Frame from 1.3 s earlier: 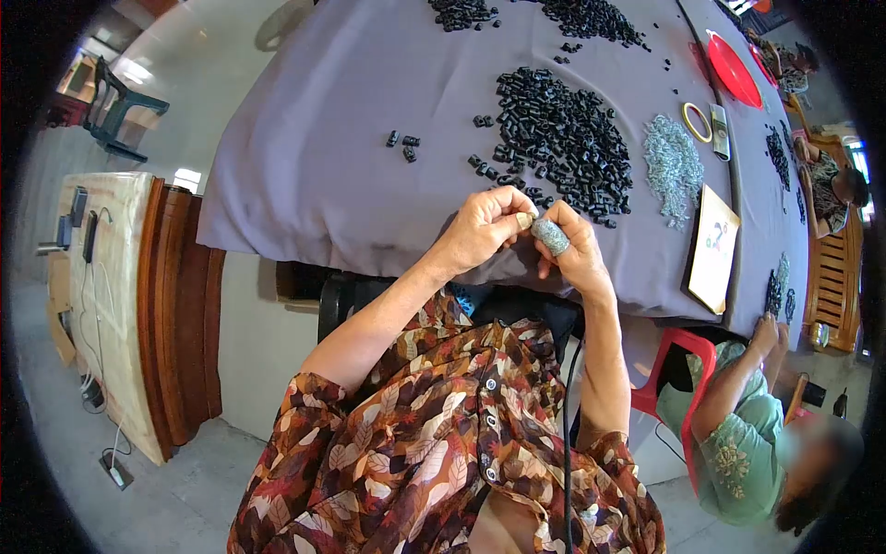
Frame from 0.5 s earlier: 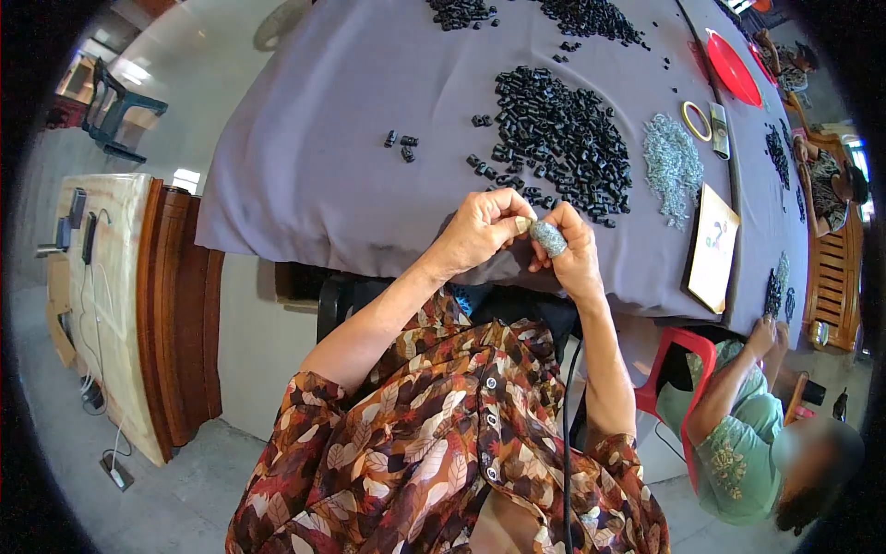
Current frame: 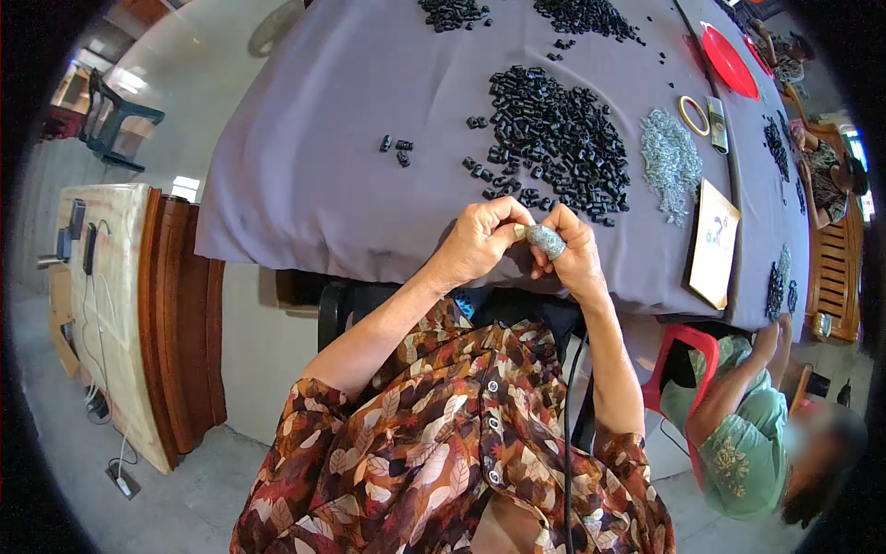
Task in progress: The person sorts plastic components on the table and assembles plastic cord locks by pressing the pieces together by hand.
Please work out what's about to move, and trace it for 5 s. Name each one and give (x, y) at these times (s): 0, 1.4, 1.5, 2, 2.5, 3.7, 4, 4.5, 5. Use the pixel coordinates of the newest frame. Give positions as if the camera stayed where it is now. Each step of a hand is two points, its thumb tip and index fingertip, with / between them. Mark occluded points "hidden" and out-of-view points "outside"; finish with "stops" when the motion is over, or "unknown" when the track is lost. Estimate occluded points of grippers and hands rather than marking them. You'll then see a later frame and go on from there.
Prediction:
black plastic cord lock: (527, 230) (532, 213) (533, 215) (531, 215) (535, 219) (531, 230) (530, 234) (533, 226) (516, 214)
left hand: (527, 227)/(529, 228) (525, 215)/(529, 214) (526, 215)/(529, 214) (525, 217)/(528, 214) (530, 219)/(531, 219) (524, 229)/(528, 229) (524, 233)/(529, 233) (527, 224)/(531, 217) (530, 225)/(530, 205)
right hand: (531, 228)/(542, 238) (535, 223)/(541, 216) (536, 224)/(541, 218) (535, 223)/(534, 218) (539, 228)/(537, 228) (529, 232)/(543, 238) (528, 236)/(541, 240) (525, 229)/(540, 231) (522, 237)/(523, 219)

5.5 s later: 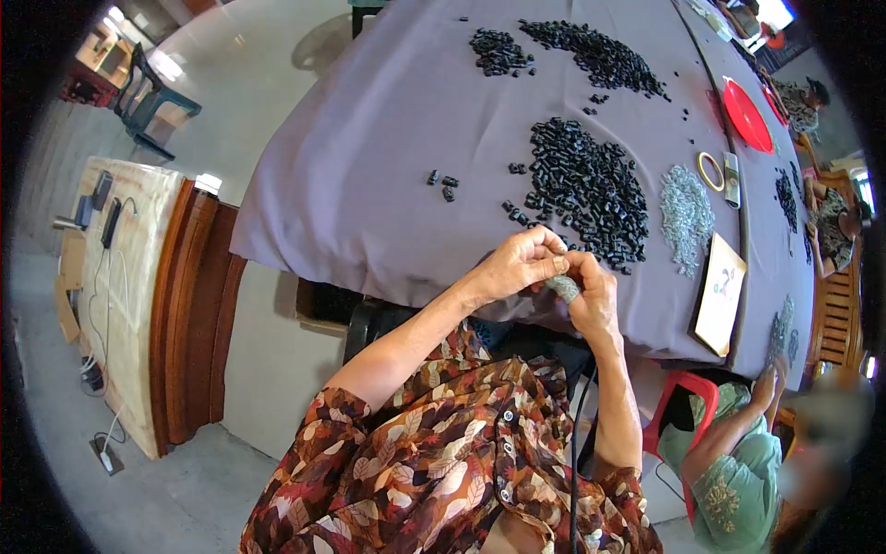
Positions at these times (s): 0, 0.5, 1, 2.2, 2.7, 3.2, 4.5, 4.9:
black plastic cord lock: (531, 245) (516, 232) (443, 189) (433, 194) stops
left hand: (564, 262)/(563, 256) (515, 237)/(513, 230) (457, 191)/(454, 183) (573, 280)/(588, 266) (563, 261)/(572, 255) (562, 256)/(570, 250) stops
right hand: (555, 275)/(561, 263) (559, 290)/(566, 265) (587, 294)/(589, 284) (586, 279)/(581, 279) (645, 274)/(649, 267) (671, 242)/(666, 227) (575, 262)/(579, 250) (571, 264)/(576, 253)

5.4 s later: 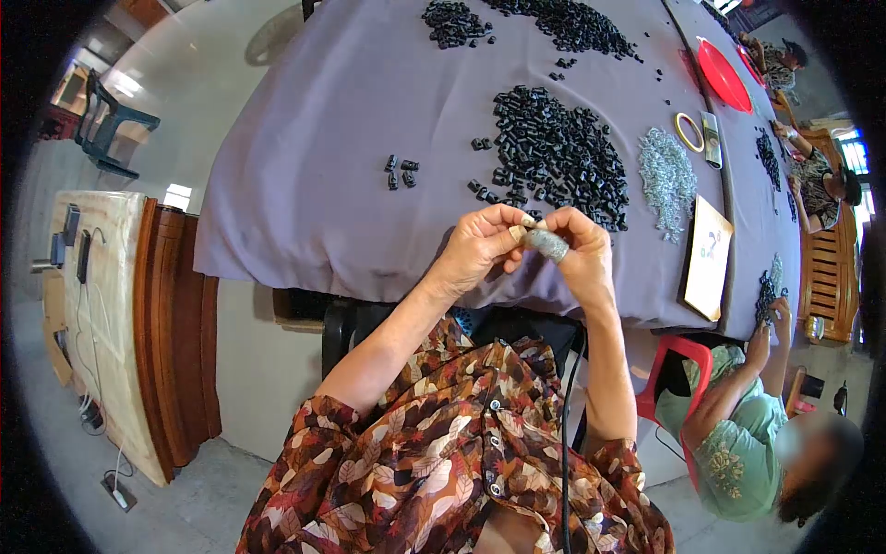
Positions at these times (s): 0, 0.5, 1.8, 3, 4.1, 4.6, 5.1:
black cord lock body: (529, 227) (525, 222) (539, 237) stops
left hand: (521, 228)/(529, 223) (516, 221)/(524, 215) (531, 234)/(538, 231) (535, 239)/(537, 240) stops
right hand: (537, 229)/(541, 227) (550, 197)/(538, 181) (549, 242)/(548, 240) stops

